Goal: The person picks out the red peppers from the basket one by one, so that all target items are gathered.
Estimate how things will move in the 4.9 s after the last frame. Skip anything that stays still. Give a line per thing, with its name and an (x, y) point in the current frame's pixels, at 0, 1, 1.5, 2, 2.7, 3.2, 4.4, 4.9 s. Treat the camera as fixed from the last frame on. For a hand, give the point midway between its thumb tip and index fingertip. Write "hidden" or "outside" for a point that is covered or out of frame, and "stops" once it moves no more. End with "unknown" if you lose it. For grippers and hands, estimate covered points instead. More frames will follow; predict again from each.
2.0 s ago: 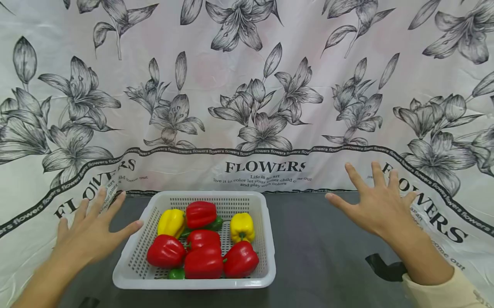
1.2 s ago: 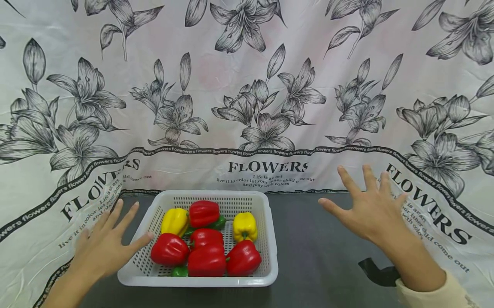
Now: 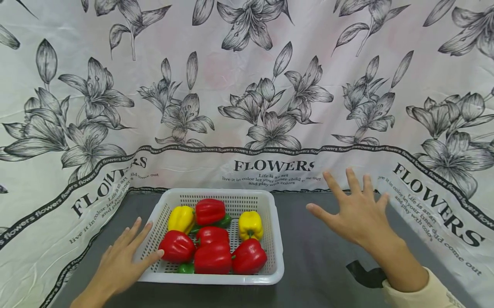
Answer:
red bell pepper: (249, 257) (249, 257) (249, 257) (249, 257) (249, 257) (249, 257) (246, 253) (244, 244)
left hand: (163, 235) (162, 246) stops
right hand: (321, 186) (299, 191) (285, 197) (267, 207) (250, 224) (246, 242) (251, 252) (246, 242)

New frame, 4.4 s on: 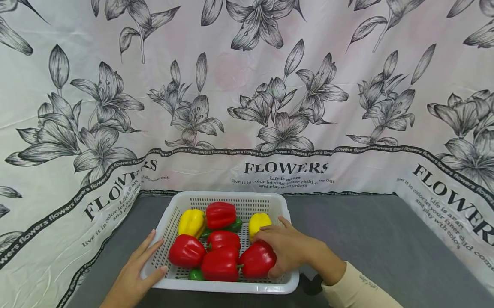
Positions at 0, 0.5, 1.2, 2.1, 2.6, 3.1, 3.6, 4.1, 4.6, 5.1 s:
red bell pepper: (258, 259) (256, 250) (257, 245) (264, 231) (274, 226) (298, 216) (324, 208) (341, 199) (347, 194) (343, 199)
right hand: (263, 258) (258, 247) (256, 242) (262, 227) (273, 220) (297, 214) (327, 204) (343, 198) (350, 191) (345, 196)

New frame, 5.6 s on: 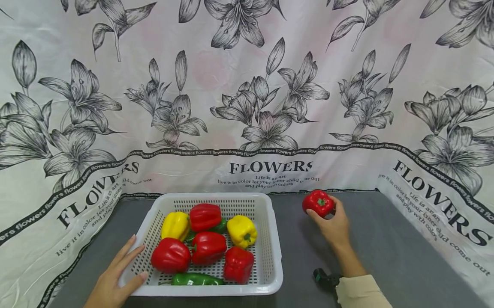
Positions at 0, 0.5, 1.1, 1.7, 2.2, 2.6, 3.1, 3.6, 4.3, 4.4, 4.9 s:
right hand: (322, 202) (320, 206) (320, 205) (320, 206) (322, 206) (332, 199) (336, 190) (328, 190) (289, 201) (283, 203) (256, 217)

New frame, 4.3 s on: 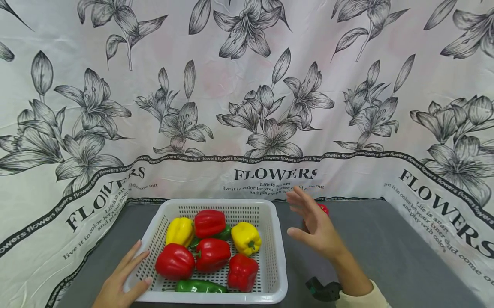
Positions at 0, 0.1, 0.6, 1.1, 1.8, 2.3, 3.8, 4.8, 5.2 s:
red bell pepper: (242, 272) (242, 272) (242, 272) (242, 272) (242, 272) (241, 273) (236, 275) (235, 264) (236, 259)
right hand: (294, 208) (288, 209) (261, 223) (244, 238) (240, 256) (240, 266) (239, 268) (238, 254) (237, 249)

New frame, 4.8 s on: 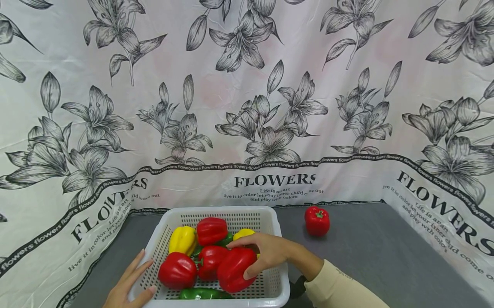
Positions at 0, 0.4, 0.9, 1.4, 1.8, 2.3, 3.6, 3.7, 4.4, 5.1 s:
red bell pepper: (237, 269) (238, 265) (241, 260) (242, 252) (247, 241) (256, 228) (316, 214) (323, 213) (354, 203) (357, 204)
right hand: (239, 258) (238, 253) (238, 250) (241, 243) (249, 225) (262, 220) (321, 210) (328, 208) (360, 198) (363, 199)

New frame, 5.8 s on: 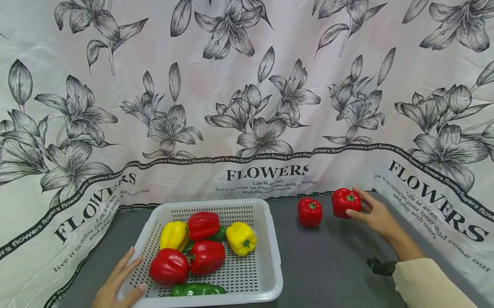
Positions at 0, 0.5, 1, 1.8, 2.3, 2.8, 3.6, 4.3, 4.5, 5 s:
red bell pepper: (347, 204) (344, 210) (343, 213) stops
right hand: (352, 198) (349, 204) (348, 207) (354, 202) (366, 195) (365, 188) (349, 188) (322, 198) (313, 197) (270, 198)

